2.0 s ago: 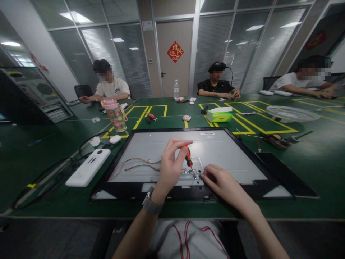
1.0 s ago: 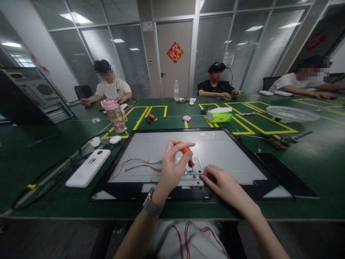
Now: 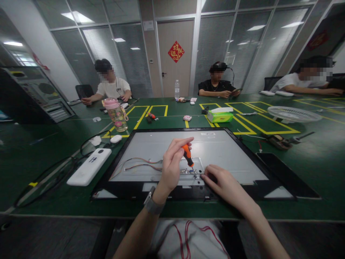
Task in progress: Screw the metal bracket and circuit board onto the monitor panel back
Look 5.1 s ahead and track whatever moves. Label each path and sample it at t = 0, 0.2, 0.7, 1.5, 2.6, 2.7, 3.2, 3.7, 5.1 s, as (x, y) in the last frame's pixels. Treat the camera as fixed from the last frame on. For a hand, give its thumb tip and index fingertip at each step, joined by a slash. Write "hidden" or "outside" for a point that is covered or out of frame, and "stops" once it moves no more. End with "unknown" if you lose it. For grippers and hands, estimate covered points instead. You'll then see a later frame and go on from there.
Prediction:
left hand: (182, 148)/(194, 141) (190, 149)/(194, 142) (192, 151)/(194, 145) (194, 152)/(195, 144) (186, 148)/(194, 139) (192, 150)/(195, 144) (186, 147)/(192, 143) stops

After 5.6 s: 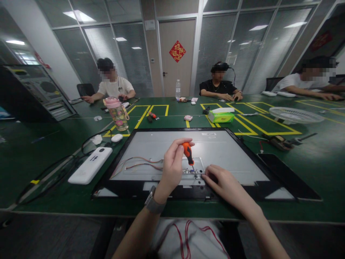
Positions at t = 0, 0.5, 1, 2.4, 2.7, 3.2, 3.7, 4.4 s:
left hand: (181, 144)/(190, 141) (189, 148)/(194, 146) (190, 149)/(194, 144) (183, 145)/(192, 142) (183, 145)/(192, 143) (185, 146)/(193, 142) stops

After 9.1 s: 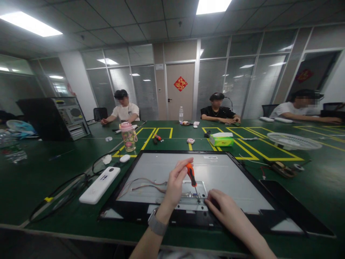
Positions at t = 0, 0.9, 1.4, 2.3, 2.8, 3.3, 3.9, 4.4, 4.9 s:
left hand: (189, 167)/(193, 161) (195, 173)/(196, 167) (189, 169)/(191, 162) (189, 166)/(192, 161) (195, 173)/(195, 169) (194, 171)/(195, 168) (189, 168)/(195, 163) (190, 169)/(194, 166) (193, 172)/(195, 167)

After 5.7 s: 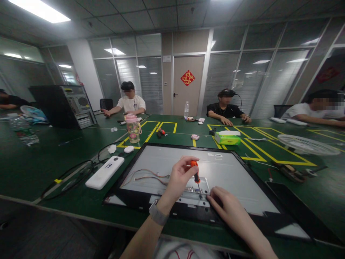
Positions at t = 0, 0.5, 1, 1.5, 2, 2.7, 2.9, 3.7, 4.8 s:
orange and black screwdriver: (196, 176) (197, 177) (198, 179) (198, 181) (199, 179) (203, 183) (240, 220) (189, 176) (187, 170)
left hand: (198, 166)/(198, 161) (193, 161)/(198, 162) (193, 162)/(198, 165) (195, 165)/(202, 167) (195, 165)/(201, 161) (221, 201)/(209, 165) (236, 224)/(237, 220) (188, 165)/(193, 169) (185, 156)/(184, 165)
right hand: (208, 196)/(212, 204) (209, 195)/(212, 204) (208, 196)/(212, 204) (208, 196)/(212, 204) (208, 196)/(212, 203) (209, 197)/(210, 203) (207, 199)/(206, 191) (209, 196)/(211, 203) (203, 195)/(203, 200)

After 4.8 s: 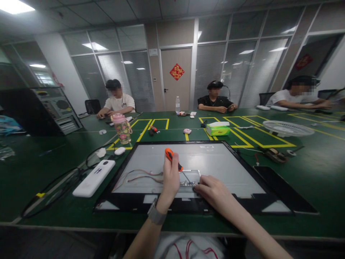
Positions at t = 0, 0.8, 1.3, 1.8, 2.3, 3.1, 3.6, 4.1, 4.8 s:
orange and black screwdriver: (178, 166) (185, 171) (188, 169) (193, 167) (192, 167) (193, 170) stops
left hand: (175, 152)/(175, 161) (189, 164)/(184, 167) (192, 162)/(189, 165) (197, 162)/(195, 159) (193, 152)/(196, 149) (195, 159)/(198, 155) (196, 161)/(198, 154) (195, 161)/(194, 156) (188, 156)/(193, 153)
right hand: (197, 187)/(197, 192) (198, 187)/(197, 192) (199, 188)/(200, 189) (198, 189)/(203, 188) (198, 188)/(203, 187) (199, 188)/(202, 186) (203, 187)/(206, 193) (206, 185)/(208, 192) (206, 185)/(208, 192)

